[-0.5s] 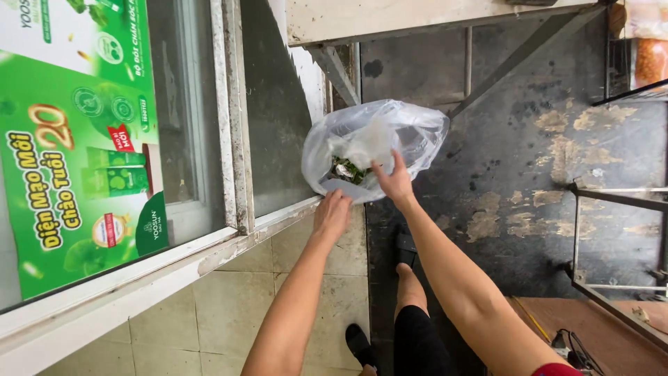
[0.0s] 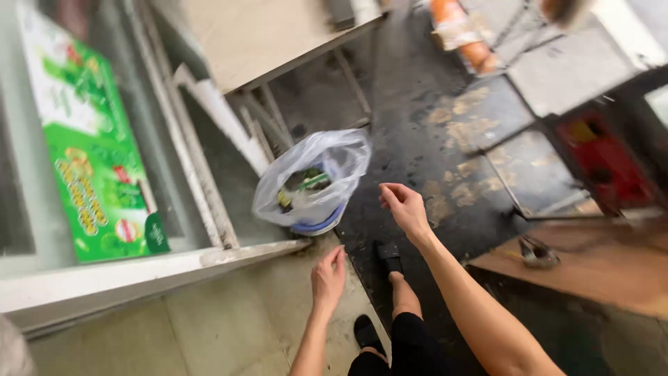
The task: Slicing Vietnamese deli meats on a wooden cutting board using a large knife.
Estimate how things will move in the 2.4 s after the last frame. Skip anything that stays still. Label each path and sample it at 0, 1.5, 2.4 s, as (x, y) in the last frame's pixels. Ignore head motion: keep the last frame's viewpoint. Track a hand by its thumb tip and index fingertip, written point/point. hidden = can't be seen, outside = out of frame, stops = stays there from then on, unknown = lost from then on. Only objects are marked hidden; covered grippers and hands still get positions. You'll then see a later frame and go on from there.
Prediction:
left hand: (344, 251)/(341, 242) outside outside
right hand: (385, 187)/(381, 184) outside outside

